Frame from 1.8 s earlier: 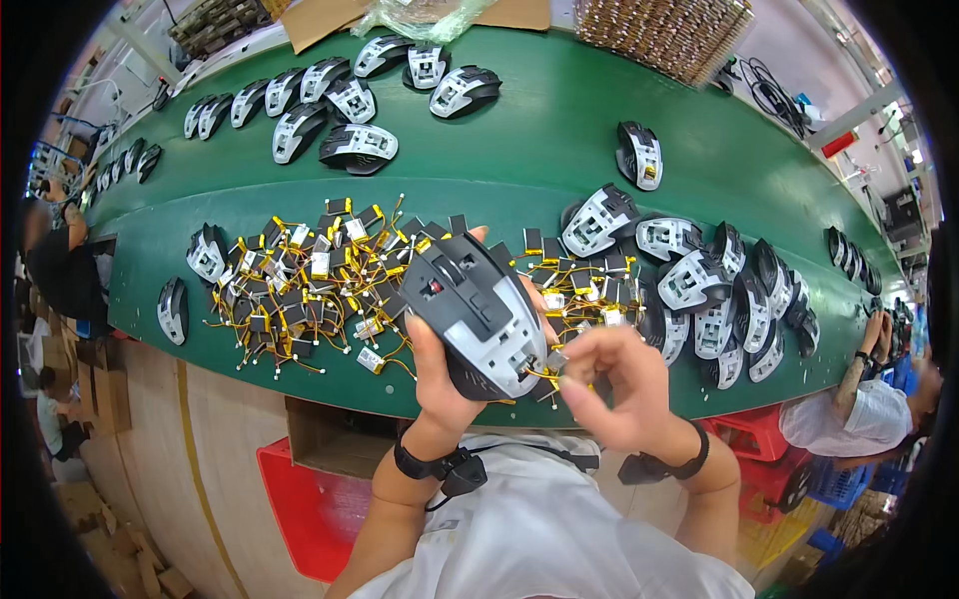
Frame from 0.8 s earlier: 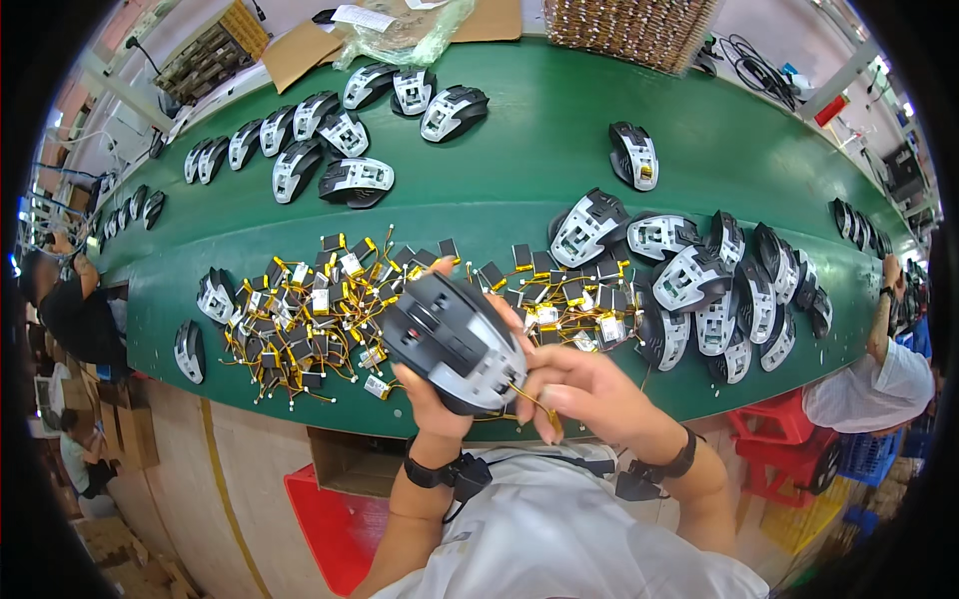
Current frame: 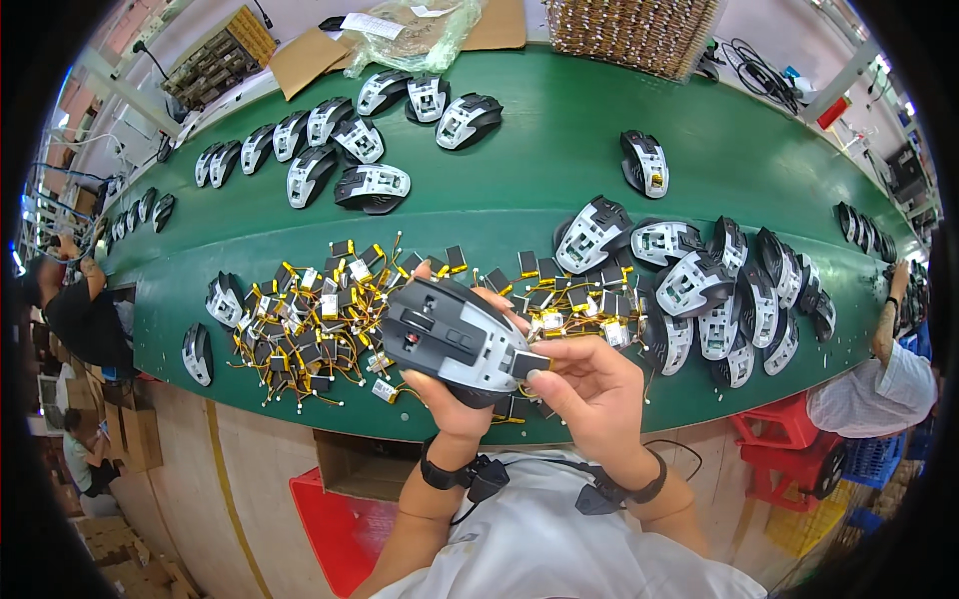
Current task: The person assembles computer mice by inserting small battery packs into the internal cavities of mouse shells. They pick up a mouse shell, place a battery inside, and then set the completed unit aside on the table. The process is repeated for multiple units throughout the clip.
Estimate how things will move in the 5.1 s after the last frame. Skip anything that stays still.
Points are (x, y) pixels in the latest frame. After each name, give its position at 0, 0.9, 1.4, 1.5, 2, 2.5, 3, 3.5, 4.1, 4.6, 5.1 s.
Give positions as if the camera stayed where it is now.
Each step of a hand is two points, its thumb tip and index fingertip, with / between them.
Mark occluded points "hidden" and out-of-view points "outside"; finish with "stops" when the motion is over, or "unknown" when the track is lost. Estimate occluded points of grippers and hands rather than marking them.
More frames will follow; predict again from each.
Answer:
black and silver mouse shell: (454, 340) (487, 338) (476, 332) (477, 333) (458, 327) (432, 342) (440, 343) (418, 349) (390, 351) (361, 345) (363, 348)
small battery pack with wires: (529, 364) (521, 374) (517, 369) (515, 370) (503, 348) (484, 358) (480, 370) (467, 383) (431, 394) (411, 387) (396, 390)
left hand: (390, 374)/(425, 266) (422, 310)/(500, 274) (406, 311)/(489, 266) (408, 312)/(492, 265) (390, 329)/(451, 264) (367, 344)/(436, 275) (377, 320)/(444, 268) (365, 320)/(450, 276) (344, 311)/(436, 278) (320, 316)/(406, 286) (339, 310)/(416, 292)
right hand: (532, 378)/(531, 345) (542, 398)/(542, 375) (542, 387)/(538, 362) (541, 385)/(541, 362) (511, 387)/(504, 356) (507, 404)/(496, 372) (519, 386)/(489, 370) (510, 408)/(471, 396) (471, 421)/(455, 402) (426, 405)/(436, 375) (410, 406)/(413, 287)

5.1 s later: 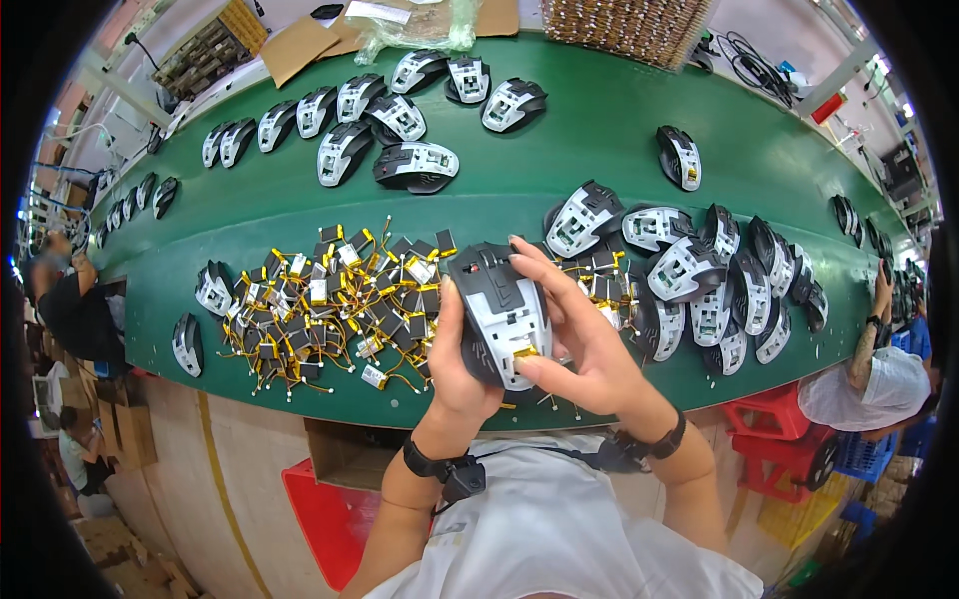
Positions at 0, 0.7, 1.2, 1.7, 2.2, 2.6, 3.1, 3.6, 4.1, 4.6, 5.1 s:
black and silver mouse shell: (501, 314) (465, 323) (443, 320) (559, 131) (597, 117) (579, 138) stops
small battery pack with wires: (526, 355) (507, 366) (491, 365) (530, 290) (568, 211) (594, 155) stops
black and silver mouse shell: (514, 105) (514, 105) (514, 105) (514, 105) (529, 108) (332, 208) (377, 306) (368, 315) (402, 318) (411, 318) (407, 325)
left hand: (432, 284)/(515, 265) (405, 293)/(502, 270) (393, 293)/(490, 270) (543, 123)/(555, 159) (536, 123)/(516, 78) (252, 199)/(319, 165) (307, 330)/(341, 283) (295, 332)/(332, 285) (366, 342)/(354, 305) (394, 341)/(371, 300) (402, 354)/(368, 310)
right hand: (526, 373)/(520, 260) (517, 407)/(519, 277) (503, 387)/(515, 269) (558, 166)/(572, 114) (593, 163)/(613, 148) (475, 265)/(479, 256) (443, 272)/(458, 268) (421, 276)/(422, 276) (447, 336)/(456, 322) (452, 327)/(472, 308) (460, 346)/(468, 341)

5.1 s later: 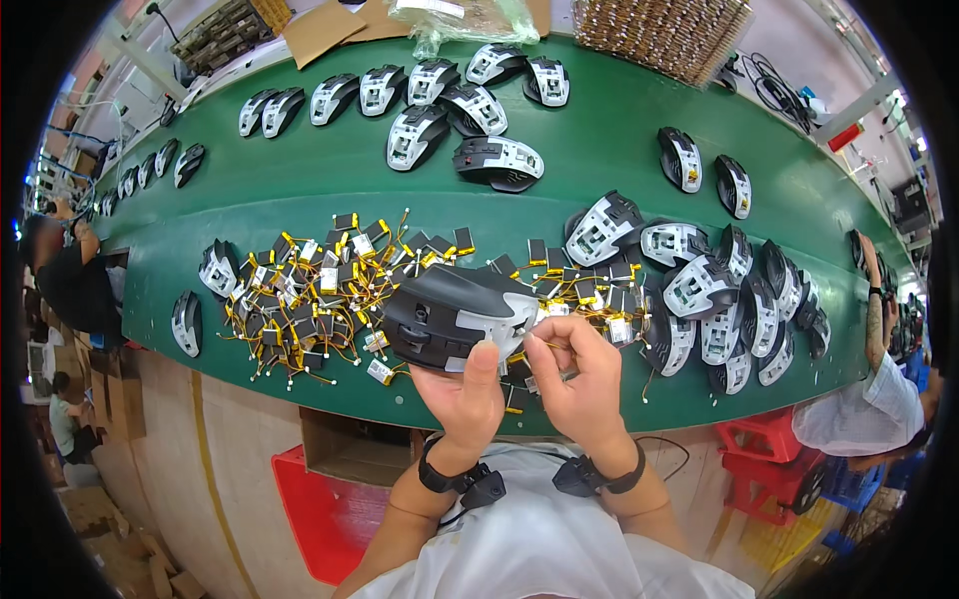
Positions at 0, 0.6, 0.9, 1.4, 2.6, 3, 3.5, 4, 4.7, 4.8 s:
black and silver mouse shell: (458, 319) (459, 331) (465, 331) (466, 332) (463, 314) (476, 297) (470, 294) (473, 299) (471, 309) (474, 302)
small battery pack with wires: hidden hidden hidden hidden (539, 345) (562, 337) (522, 337) (526, 331) (520, 336) (520, 342)
left hand: (483, 349)/(438, 301) (497, 365)/(432, 302) (507, 369)/(439, 301) (510, 372)/(438, 302) (492, 352)/(436, 301) (479, 313)/(456, 278) (485, 315)/(451, 281) (490, 319)/(457, 285) (493, 326)/(455, 292) (484, 317)/(461, 285)
right hand: (530, 343)/(538, 339) (521, 345)/(535, 347) (524, 347)/(541, 351) (526, 350)/(541, 350) (531, 357)/(530, 317) (563, 347)/(566, 300) (531, 350)/(535, 334) (534, 347)/(542, 333) (527, 346)/(535, 338) (528, 354)/(533, 339)

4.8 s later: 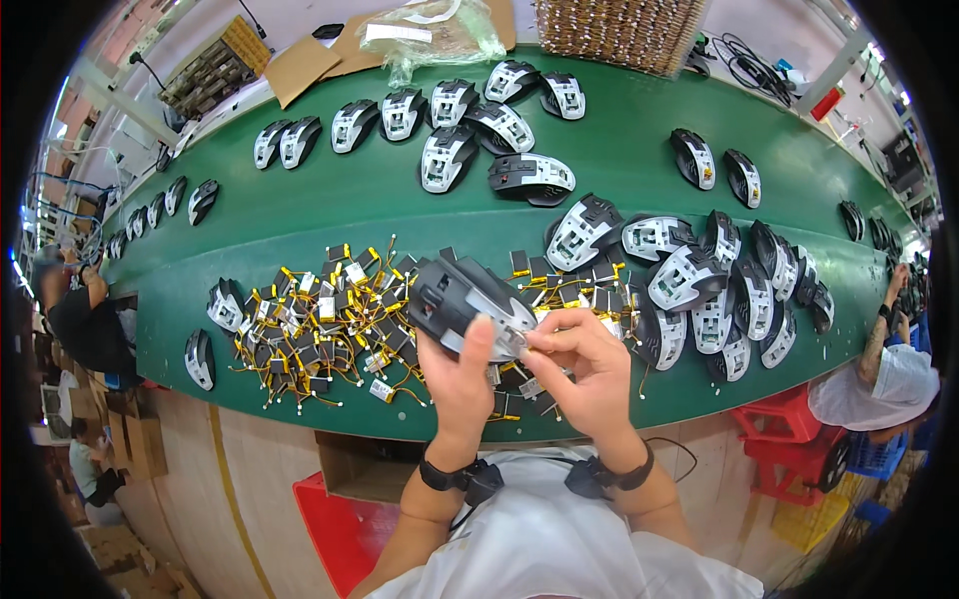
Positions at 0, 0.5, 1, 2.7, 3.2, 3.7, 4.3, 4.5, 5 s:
black and silver mouse shell: (470, 310) (496, 304) (482, 298) (499, 298) (677, 166) stops
small battery pack with wires: (517, 343) (534, 342) (526, 327) (533, 330) hidden hidden (696, 181) stops
black and silver mouse shell: (562, 96) (562, 96) (562, 96) (562, 96) (562, 96) (610, 76) (381, 350) (388, 355) (398, 351)
left hand: (481, 323)/(458, 296) (514, 316)/(498, 285) (496, 310)/(472, 284) (499, 298)/(495, 272) (536, 337)/(551, 298) (438, 349)/(453, 313) (327, 341)/(397, 293) (336, 345)/(409, 300) (359, 338)/(428, 298)
right hand: (526, 353)/(528, 339) (530, 350)/(550, 337) (537, 341)/(547, 329) (564, 361)/(581, 273) (670, 170)/(685, 147) (596, 93)/(618, 73) (556, 264)/(551, 258) (550, 279)/(550, 271) (554, 282)/(565, 281)

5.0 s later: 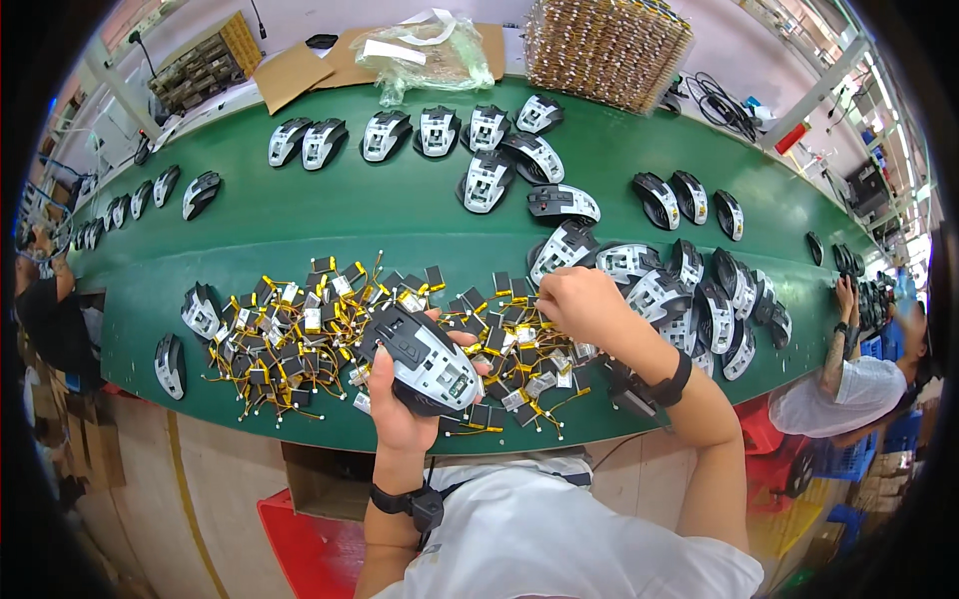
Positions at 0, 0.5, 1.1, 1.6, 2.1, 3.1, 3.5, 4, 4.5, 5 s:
black and silver mouse shell: (420, 359) (446, 350) (587, 341) (695, 410) (669, 409) (640, 399) stops
black and silver mouse shell: (563, 204) (565, 201) (735, 230) (760, 369) (753, 355) hidden hidden hidden hidden hidden
black and silver mouse shell: (485, 181) (485, 181) (485, 181) (485, 181) (485, 181) (495, 175) (518, 172) (422, 181) (308, 202) (205, 234)
black and silver mouse shell: (533, 157) (533, 157) (533, 157) (533, 157) (533, 157) (533, 157) (565, 168) (576, 123) (586, 107) (596, 92)
black and silver mouse shell: (539, 114) (539, 114) (539, 114) (539, 114) (539, 114) (539, 114) (539, 114) (551, 100) (561, 88) (571, 77)
black and silver mouse shell: (485, 127) (485, 127) (485, 127) (485, 127) (485, 127) (485, 127) (485, 127) (397, 139) (300, 163) (214, 197)
left hand: (370, 348)/(434, 313) (429, 351)/(458, 308) (557, 358)/(550, 303) (661, 434)/(683, 389) (627, 436)/(667, 399) (534, 187)/(504, 145) (532, 192)/(502, 148) (536, 122)/(519, 101) (556, 132)/(537, 107) (232, 209)/(203, 191)
right hand: (544, 304)/(554, 303) (580, 208)/(573, 184) (734, 254)/(740, 210) (760, 363)/(771, 374) (741, 374)/(759, 371) (569, 178)/(581, 154) (553, 165)/(564, 133) (555, 105)/(584, 95) (558, 109)/(600, 91) (604, 77)/(600, 77)

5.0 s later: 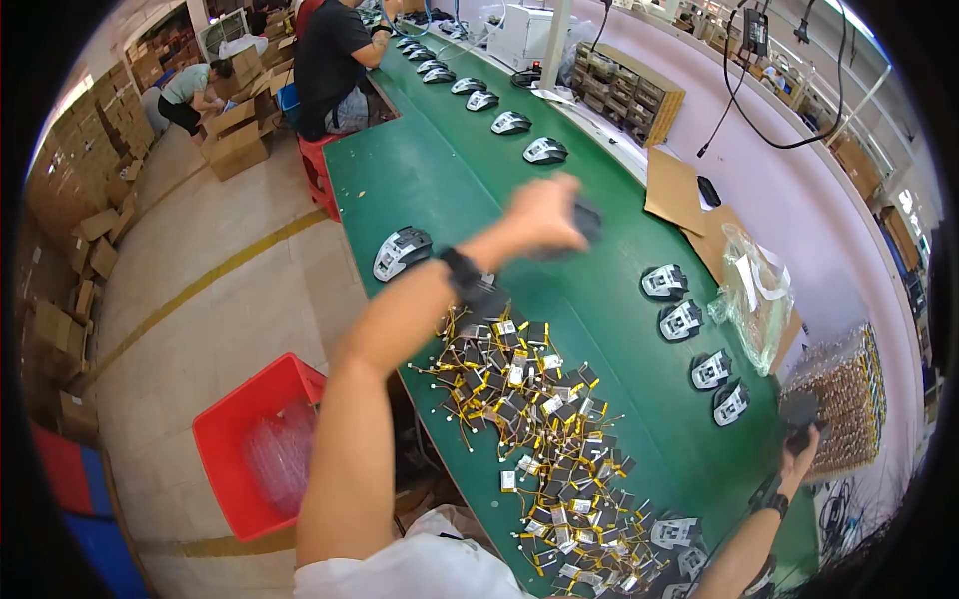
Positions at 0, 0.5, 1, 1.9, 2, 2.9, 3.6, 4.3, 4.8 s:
black and silver mouse shell: (551, 240) (377, 210) (373, 212) (366, 216) stops
black and silver mouse shell: (799, 434) (783, 328) (504, 228) (460, 224) (455, 222) (439, 223) stops
black and silver mouse shell: (799, 407) (738, 357) (738, 357) (741, 364) (741, 363) (741, 365) (766, 379) (749, 321) (698, 273)
black and silver mouse shell: (580, 222) (396, 206) (409, 203) (411, 193) stops
black and silver mouse shell: (730, 401) (730, 401) (730, 401) (730, 401) (730, 401) (765, 396) (771, 398) (744, 352) (690, 294)
left hand: (583, 251)/(571, 200) (399, 210)/(397, 172) (407, 223)/(406, 188) (465, 240)/(466, 209) (451, 236)/(462, 206) (698, 343)/(685, 314) (690, 364)/(694, 318) (696, 366)/(700, 319) (699, 338)/(706, 293)
right hand: (812, 428)/(810, 424) (765, 335)/(786, 320) (491, 240)/(515, 218) (749, 366)/(758, 365) (741, 380)/(759, 381) (750, 374)/(764, 363) (756, 381)/(773, 363) (738, 339)/(757, 296) (682, 291)/(701, 229)

